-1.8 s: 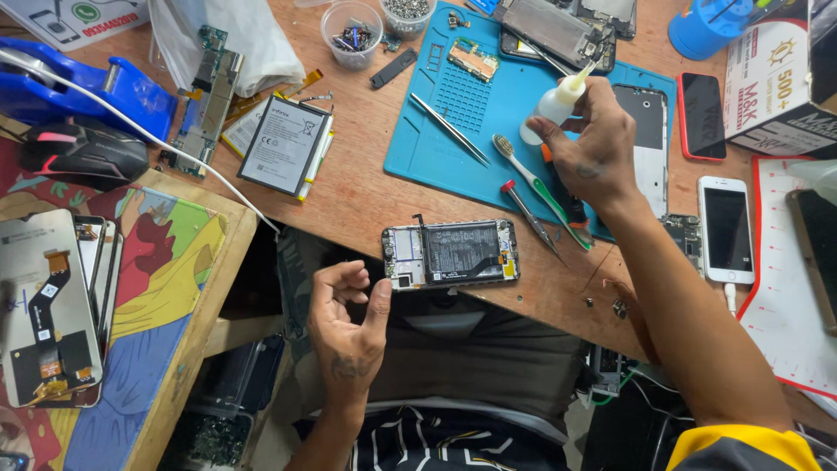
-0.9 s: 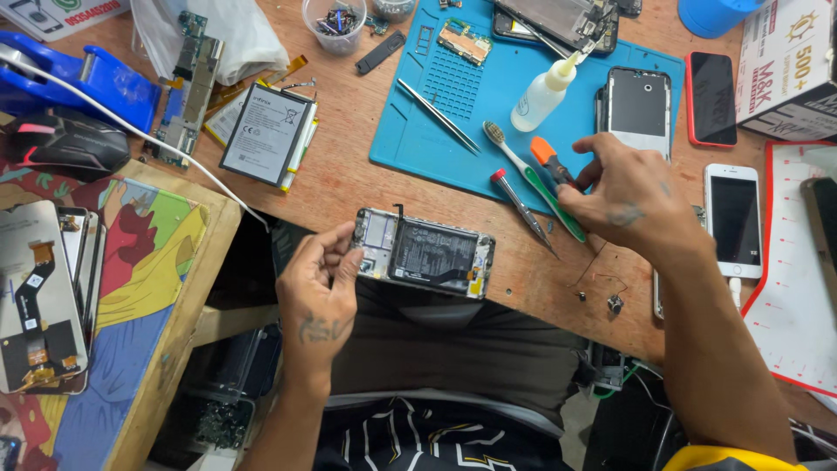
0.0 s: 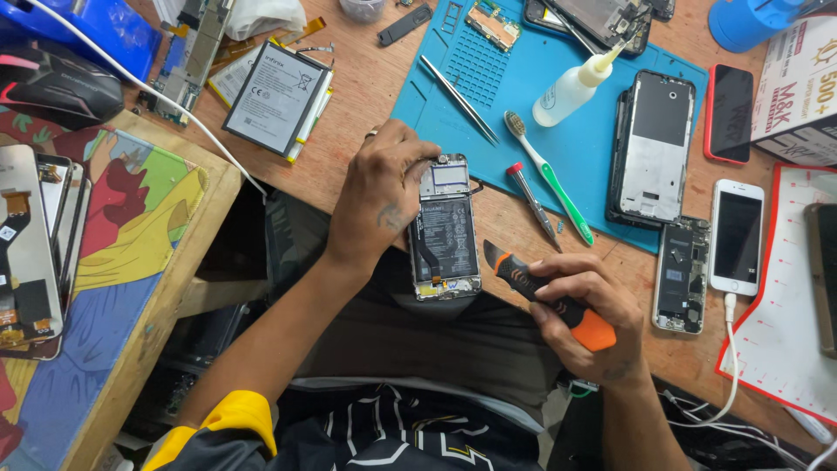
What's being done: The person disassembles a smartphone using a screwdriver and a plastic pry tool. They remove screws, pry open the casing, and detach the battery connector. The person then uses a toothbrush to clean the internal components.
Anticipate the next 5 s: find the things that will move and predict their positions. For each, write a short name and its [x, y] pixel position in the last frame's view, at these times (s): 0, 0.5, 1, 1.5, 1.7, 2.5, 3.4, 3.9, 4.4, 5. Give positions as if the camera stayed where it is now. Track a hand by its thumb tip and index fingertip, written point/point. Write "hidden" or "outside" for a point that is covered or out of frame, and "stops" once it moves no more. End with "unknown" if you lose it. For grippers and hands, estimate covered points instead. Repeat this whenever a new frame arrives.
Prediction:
orange and black utility knife: [551, 296] [537, 292] [538, 275] [543, 268] [533, 265] [534, 251] [535, 252] [529, 256] [540, 252] [537, 261]
left hand: [429, 163]/[437, 147] [459, 314]/[446, 204] [454, 312]/[434, 194] stops
right hand: [536, 305]/[543, 291] [521, 300]/[523, 282] [527, 304]/[525, 268] [539, 291]/[530, 245] [539, 294]/[528, 252] [558, 273]/[526, 240] [528, 272]/[517, 240] stops

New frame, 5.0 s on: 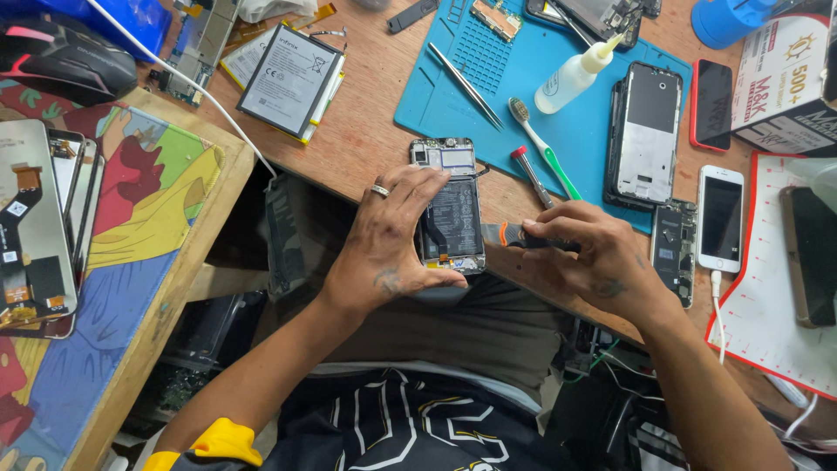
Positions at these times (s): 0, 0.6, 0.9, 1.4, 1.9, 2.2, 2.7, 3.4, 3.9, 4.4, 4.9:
orange and black utility knife: [543, 238] [533, 259] [541, 254] [538, 252] [538, 261] [535, 247] [535, 246] [533, 249] [532, 228] [537, 251] [543, 230]
right hand: [532, 254]/[524, 223] [525, 276]/[524, 254] [520, 271]/[518, 244] [527, 270]/[524, 244] [520, 275]/[517, 251] [529, 265]/[517, 242] [525, 268]/[516, 240] [532, 265]/[523, 248] [529, 248]/[513, 225] [527, 271]/[517, 240] [531, 245]/[543, 214]

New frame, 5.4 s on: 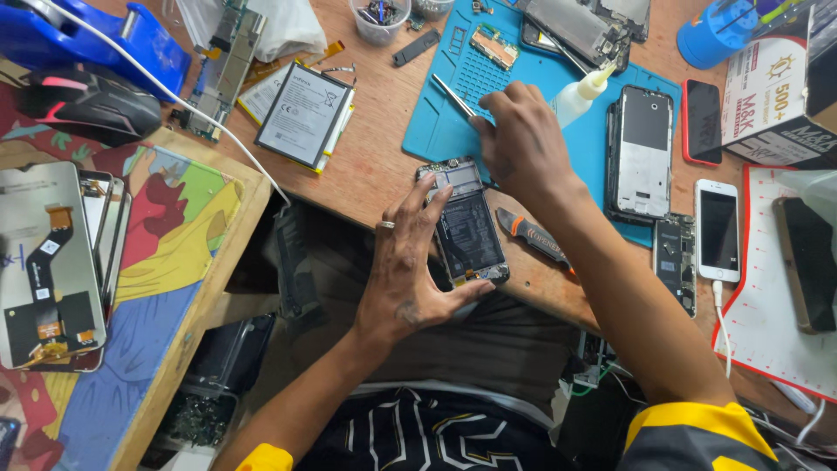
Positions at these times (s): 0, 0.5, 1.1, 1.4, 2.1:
metal tweezers: [466, 109] [522, 133] [558, 176] [565, 170] [579, 190]
left hand: [488, 291]/[444, 187] [476, 304]/[450, 193] [455, 166]/[447, 140] [445, 167]/[434, 138] [429, 154]/[417, 136]
right hand: [477, 120]/[483, 108] [537, 164]/[528, 148] [560, 199]/[565, 179] [573, 192]/[575, 175] [526, 247]/[536, 233]

